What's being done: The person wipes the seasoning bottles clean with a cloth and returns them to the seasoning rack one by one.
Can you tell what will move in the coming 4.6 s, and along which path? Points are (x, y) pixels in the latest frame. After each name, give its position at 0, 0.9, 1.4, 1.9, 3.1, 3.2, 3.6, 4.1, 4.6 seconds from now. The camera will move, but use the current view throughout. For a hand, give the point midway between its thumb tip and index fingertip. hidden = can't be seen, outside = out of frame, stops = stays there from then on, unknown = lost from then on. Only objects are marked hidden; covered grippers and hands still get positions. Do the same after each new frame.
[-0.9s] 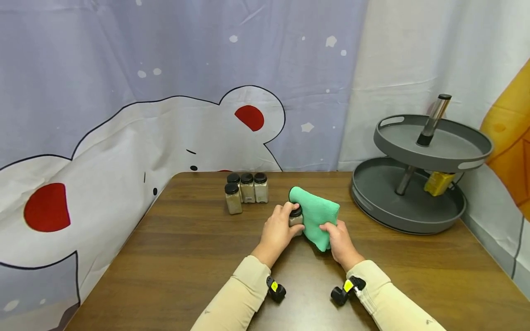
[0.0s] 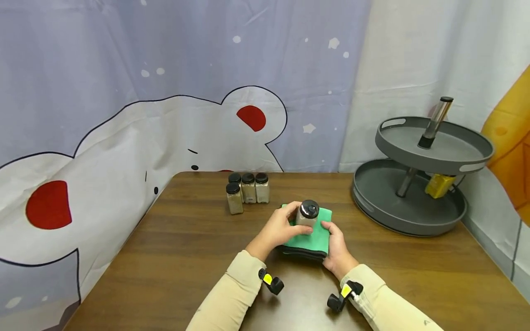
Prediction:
green cleaning cloth: (313, 237) (325, 220) (308, 215) (306, 219) (442, 261) (447, 263) (433, 283) stops
black-lidded bottle of white seasoning: (306, 217) (285, 210) (289, 231) (288, 238) (293, 208) (295, 209) (299, 209) (309, 220) (330, 231)
left hand: (309, 217) (290, 209) (298, 222) (306, 226) (298, 209) (298, 210) (302, 212) (314, 220) (327, 227)
right hand: (315, 221) (335, 212) (313, 212) (308, 216) unknown

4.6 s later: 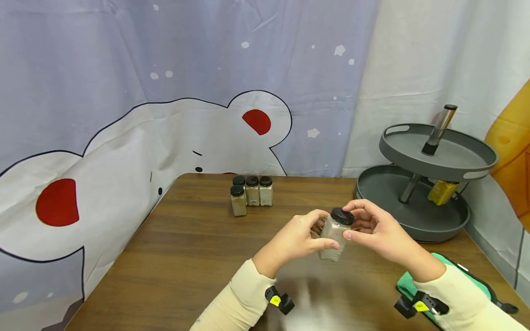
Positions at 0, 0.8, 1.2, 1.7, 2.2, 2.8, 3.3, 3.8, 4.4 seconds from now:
green cleaning cloth: (457, 281) (457, 281) (457, 281) (457, 281) (457, 281) (446, 285) (392, 248) (349, 219) (331, 225)
black-lidded bottle of white seasoning: (335, 234) (445, 198) (450, 212) (451, 212) (456, 212) stops
black-lidded bottle of brown seasoning: (238, 200) (238, 200) (238, 200) (238, 200) (238, 200) (239, 199) (259, 212) (307, 234) (309, 235)
left hand: (332, 231) (288, 201) (279, 195) (272, 193) (236, 181) (241, 192) (260, 205) (304, 228) (308, 231)
right hand: (344, 218) (455, 190) (460, 204) (462, 206) (471, 204) (425, 296) unknown

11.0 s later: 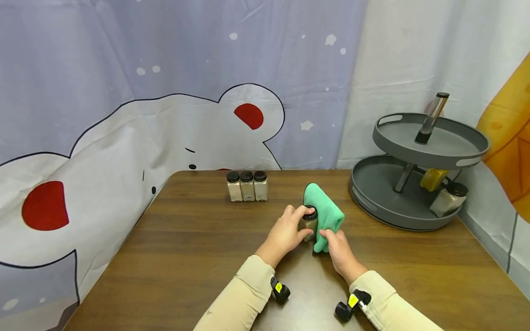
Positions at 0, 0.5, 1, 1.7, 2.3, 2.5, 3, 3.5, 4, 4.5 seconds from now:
green cleaning cloth: (325, 213) (324, 215) (326, 216) (371, 226) (426, 258) (441, 267) (443, 282) stops
black-lidded bottle of brown seasoning: (309, 223) (306, 223) (307, 224) (305, 223) (305, 223) (304, 223) (304, 223) (303, 222) (306, 227) (364, 185)
left hand: (312, 220) (312, 219) (310, 218) (308, 217) (307, 218) (307, 218) (307, 218) (303, 216) (296, 218) (281, 216)
right hand: (316, 229) (316, 229) (316, 231) (373, 226) unknown

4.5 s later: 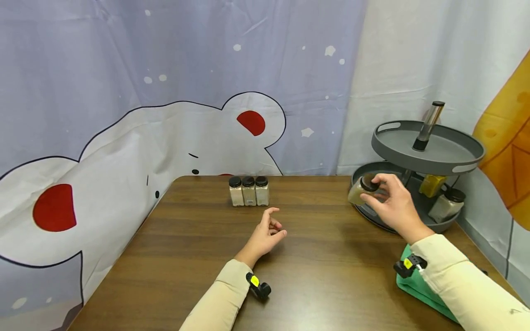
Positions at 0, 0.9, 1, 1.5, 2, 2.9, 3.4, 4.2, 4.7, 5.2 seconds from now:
green cleaning cloth: (424, 285) (424, 285) (424, 285) (424, 285) (424, 285) (431, 266) (372, 210) (325, 215) stops
black-lidded bottle of brown seasoning: (363, 189) (411, 208) stops
black-lidded bottle of cream seasoning: (236, 191) (236, 191) (236, 191) (236, 191) (236, 191) (246, 218) (295, 234) (310, 236) stops
left hand: (282, 219) (282, 223) (282, 223) (278, 220) (235, 183) (249, 210) (300, 229) (312, 229) stops
right hand: (365, 190) (411, 204) (409, 205) (413, 204) (402, 270) (418, 257) (372, 203) (316, 225) stops

